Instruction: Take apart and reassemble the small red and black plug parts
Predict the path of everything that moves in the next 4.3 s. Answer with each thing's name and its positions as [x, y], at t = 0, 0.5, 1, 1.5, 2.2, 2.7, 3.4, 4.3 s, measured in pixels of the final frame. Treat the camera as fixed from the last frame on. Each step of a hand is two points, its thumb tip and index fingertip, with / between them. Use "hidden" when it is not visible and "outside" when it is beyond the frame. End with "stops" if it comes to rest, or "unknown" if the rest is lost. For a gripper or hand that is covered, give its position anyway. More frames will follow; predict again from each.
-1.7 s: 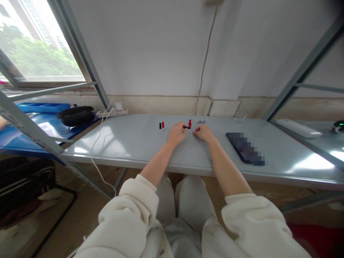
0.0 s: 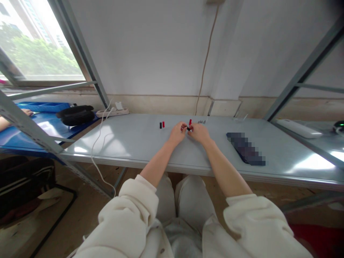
small black plug sleeve: [188, 129] [189, 129] [172, 128] [167, 125] stops
left hand: [186, 128]/[187, 127] [180, 118]/[180, 118] [155, 118]/[157, 121] [155, 117]/[157, 121] [155, 118]/[157, 121] [168, 121]/[169, 123] [189, 130]/[192, 125] [184, 126]/[184, 127]
right hand: [190, 132]/[190, 130] [190, 132]/[189, 131] [172, 132]/[173, 132] [167, 129]/[168, 129] [167, 130]/[168, 129] [188, 119]/[188, 119] [195, 131]/[197, 128] [191, 132]/[192, 131]

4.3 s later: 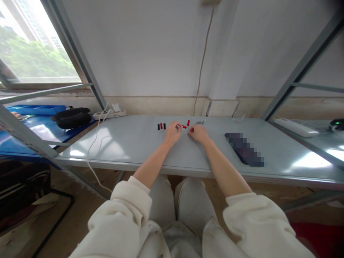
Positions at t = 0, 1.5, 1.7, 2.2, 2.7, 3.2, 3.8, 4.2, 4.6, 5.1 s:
small red plug sleeve: [184, 127] [185, 129] [184, 128] [187, 126] [187, 127] [179, 128] [168, 126] stops
left hand: [182, 127]/[182, 128] [182, 129]/[183, 128] [184, 130]/[184, 127] [184, 132]/[188, 123] [183, 132]/[188, 127] [160, 118]/[162, 119] [158, 120]/[160, 121] [181, 128]/[181, 131] [183, 133]/[184, 135] [182, 130]/[184, 123]
right hand: [190, 132]/[190, 132] [191, 132]/[190, 131] [190, 132]/[189, 131] [187, 130]/[188, 129] [187, 130]/[188, 130] [178, 132]/[180, 133] [168, 132]/[170, 131] [191, 128]/[190, 129] [188, 127]/[192, 125] [182, 129]/[183, 129]

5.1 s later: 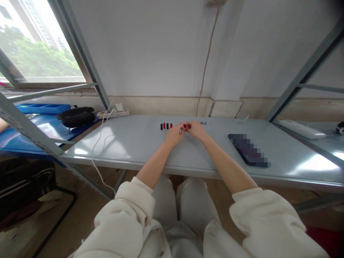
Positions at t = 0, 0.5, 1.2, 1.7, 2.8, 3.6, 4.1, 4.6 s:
small red plug sleeve: [186, 126] [186, 131] [187, 129] [184, 124] [176, 125] stops
left hand: [184, 130]/[186, 123] [181, 130]/[185, 128] [184, 129]/[185, 127] [173, 120]/[173, 120] [180, 129]/[180, 132] [181, 129]/[181, 132] [181, 128]/[181, 132] [171, 122]/[172, 121]

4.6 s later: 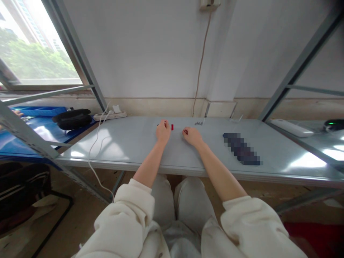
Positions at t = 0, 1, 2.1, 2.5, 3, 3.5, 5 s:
small red plug sleeve: [168, 126] [168, 126] [168, 126] [168, 126] [168, 126] [168, 126] [179, 125]
small red plug sleeve: [172, 127] [181, 125] [177, 122] [179, 129] [181, 129] [190, 124] [189, 123]
left hand: [168, 123]/[169, 122] [179, 126]/[180, 124] [175, 119]/[176, 123] [180, 122]/[179, 127] [177, 124]/[178, 128] [183, 134]/[182, 137] [176, 125]/[178, 123]
right hand: [183, 132]/[183, 133] [185, 121]/[185, 132] [188, 119]/[187, 129] [179, 126]/[179, 128] [179, 131]/[181, 132] [189, 126]/[190, 126] [183, 122]/[183, 131]

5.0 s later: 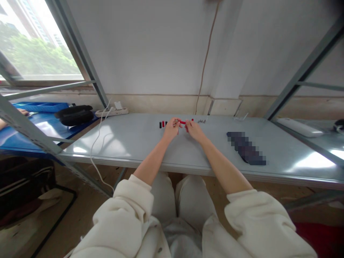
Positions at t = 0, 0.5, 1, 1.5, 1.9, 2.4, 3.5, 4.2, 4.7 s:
small red plug sleeve: [182, 123] [183, 121] [182, 120] [183, 121] [177, 118] [182, 124] [193, 121] stops
left hand: [179, 122]/[181, 121] [180, 120]/[181, 123] [177, 119]/[180, 123] [178, 120]/[180, 124] [173, 118]/[176, 120] [182, 120]/[181, 123] [183, 131]/[185, 132] stops
right hand: [186, 120]/[186, 128] [188, 116]/[190, 127] [185, 119]/[186, 125] [188, 116]/[187, 124] [191, 114]/[190, 124] [181, 124]/[182, 127] [194, 123]/[194, 123] [192, 126]/[192, 126] [192, 125]/[192, 126]

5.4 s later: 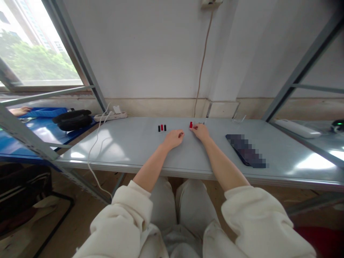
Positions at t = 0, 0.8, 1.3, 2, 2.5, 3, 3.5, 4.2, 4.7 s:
small black plug sleeve: [165, 128] [165, 128] [171, 127] [181, 125] [182, 124] [181, 124] [180, 125] [180, 124] [181, 128]
left hand: [183, 135]/[185, 137] [173, 130]/[169, 122] [171, 132]/[164, 121] [178, 126]/[180, 123] [179, 125]/[179, 122] [178, 125]/[178, 123] [177, 123]/[177, 125] [176, 121]/[176, 126] [181, 124]/[179, 127]
right hand: [191, 129]/[192, 129] [191, 129]/[195, 132] [191, 130]/[196, 129] [186, 121]/[187, 130] [186, 120]/[187, 129] [184, 123]/[186, 126] [183, 124]/[185, 126] [183, 125]/[183, 126] [182, 126]/[182, 127]

